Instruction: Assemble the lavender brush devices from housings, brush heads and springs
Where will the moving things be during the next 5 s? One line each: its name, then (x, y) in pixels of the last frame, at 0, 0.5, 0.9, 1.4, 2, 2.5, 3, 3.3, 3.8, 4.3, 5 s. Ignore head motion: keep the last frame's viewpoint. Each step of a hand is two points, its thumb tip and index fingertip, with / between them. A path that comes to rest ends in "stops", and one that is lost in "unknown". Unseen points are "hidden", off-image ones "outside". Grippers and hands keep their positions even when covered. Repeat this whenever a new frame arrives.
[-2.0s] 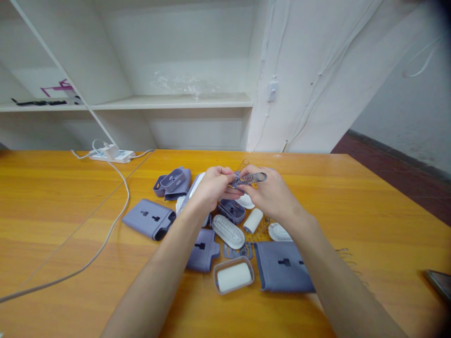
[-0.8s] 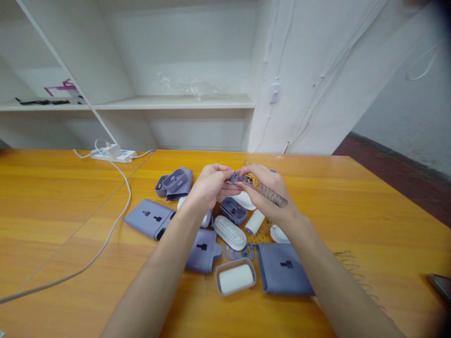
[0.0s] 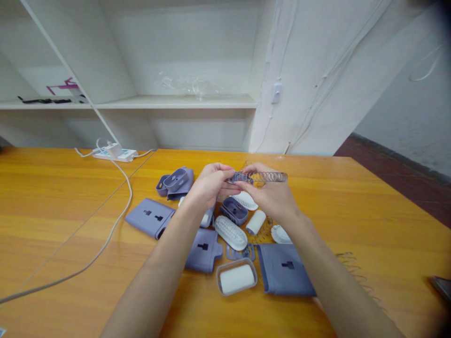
long metal coil spring: (265, 177) (271, 175) (277, 168) (278, 170) (273, 173) (269, 180) (274, 181) (277, 182) stops
left hand: (237, 173)/(235, 171) (240, 176)/(238, 174) (244, 174)/(247, 175) (242, 177)/(249, 178) (240, 179)/(247, 177) (240, 180)/(247, 179) (243, 180)/(245, 174) (244, 181)/(245, 172) (245, 178)/(244, 169) (242, 178)/(246, 174) (242, 181)/(245, 175)
right hand: (240, 181)/(242, 176) (246, 185)/(244, 176) (244, 182)/(246, 175) (245, 186)/(244, 177) (246, 186)/(241, 181) (248, 189)/(240, 184) (250, 187)/(242, 179) (249, 185)/(243, 177) (248, 184)/(241, 174) (248, 186)/(241, 177) (250, 189)/(241, 179)

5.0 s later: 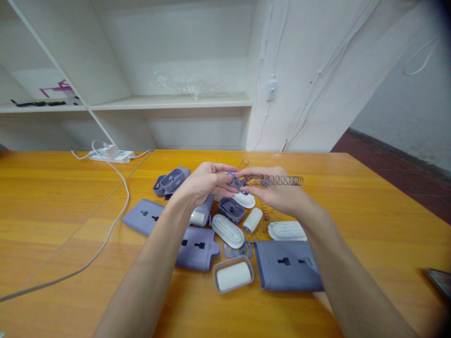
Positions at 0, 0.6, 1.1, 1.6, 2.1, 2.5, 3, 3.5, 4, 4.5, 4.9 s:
long metal coil spring: (272, 180) (269, 179) (276, 177) (268, 167) (264, 154) (274, 151) (278, 147) (278, 147) (276, 148) (275, 148) (279, 146)
small lavender plastic plate: (236, 182) (236, 178) (237, 168) (240, 170) (238, 179) (239, 171) (237, 169) (240, 171) (241, 174) (240, 174) (241, 169)
left hand: (236, 179)/(240, 173) (239, 182)/(239, 169) (244, 167)/(238, 159) (240, 172)/(244, 161) (237, 171)/(236, 164) (245, 171)/(242, 158) (240, 168)/(241, 155) (239, 169)/(247, 161) (237, 168)/(248, 165) (239, 171)/(246, 164) (243, 165)/(249, 158)
right hand: (244, 187)/(234, 177) (241, 184)/(234, 177) (245, 176)/(240, 167) (243, 176)/(239, 168) (243, 169)/(246, 163) (256, 157)/(258, 156) (254, 158)/(261, 154) (258, 155)/(264, 156) (255, 156)/(261, 158) (253, 157)/(260, 159) (251, 158)/(257, 158)

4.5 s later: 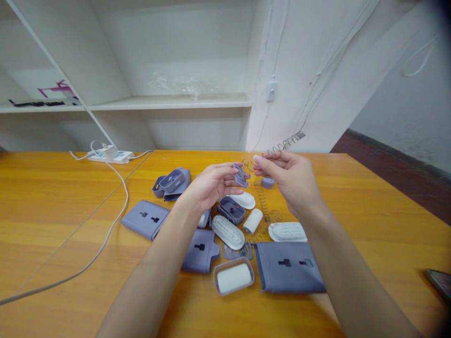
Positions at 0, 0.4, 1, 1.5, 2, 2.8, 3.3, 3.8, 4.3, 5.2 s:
long metal coil spring: (276, 149) (280, 147) (283, 154) (283, 154) (276, 162) (278, 159) (280, 156) (286, 148) (280, 156) (285, 164)
small lavender plastic plate: (240, 175) (241, 170) (238, 161) (239, 163) stops
left hand: (239, 172)/(247, 165) (244, 166)/(249, 158) (241, 160)/(243, 150) (245, 161)/(249, 152) (240, 160)/(245, 159) (239, 162)/(243, 160) (238, 162)/(240, 158) (239, 164)/(240, 157) (241, 163)/(239, 155) (238, 160)/(240, 148)
right hand: (254, 158)/(260, 160) (251, 159)/(258, 159) (253, 157)/(256, 157) (250, 161)/(251, 158) (247, 163)/(249, 163) (250, 161)/(252, 162) (250, 160)/(254, 158) (260, 154)/(263, 152) (250, 164)/(253, 158) (245, 169)/(249, 156)

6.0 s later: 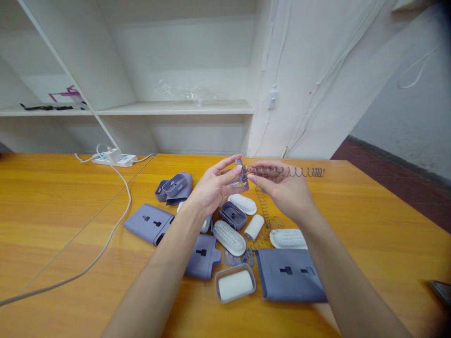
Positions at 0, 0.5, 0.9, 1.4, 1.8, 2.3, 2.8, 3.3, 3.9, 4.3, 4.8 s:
long metal coil spring: (285, 172) (286, 169) (282, 172) (281, 167) (279, 167) (275, 169) (271, 177) (278, 171) stops
left hand: (242, 169)/(242, 155) (244, 170)/(245, 157) (242, 168)/(241, 155) (243, 170)/(243, 162) (243, 173)/(244, 164) (242, 174)/(243, 166) (243, 175)/(244, 167) (240, 174)/(242, 167) stops
right hand: (249, 176)/(251, 167) (251, 176)/(253, 168) (247, 176)/(248, 170) (247, 175)/(251, 169) (246, 177)/(250, 173) (244, 178)/(247, 177) (244, 185)/(240, 181) (245, 179)/(246, 179) stops

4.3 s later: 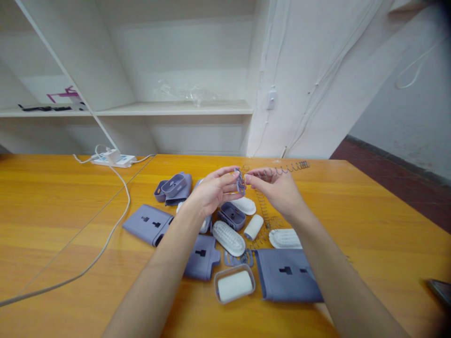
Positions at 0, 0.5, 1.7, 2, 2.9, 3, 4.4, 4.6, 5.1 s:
long metal coil spring: (276, 171) (276, 172) (275, 178) (273, 180) (271, 182) (271, 182) (271, 179) stops
left hand: (240, 175)/(240, 169) (240, 174)/(240, 168) (245, 179)/(244, 166) (243, 181)/(242, 165) (239, 182)/(238, 167) stops

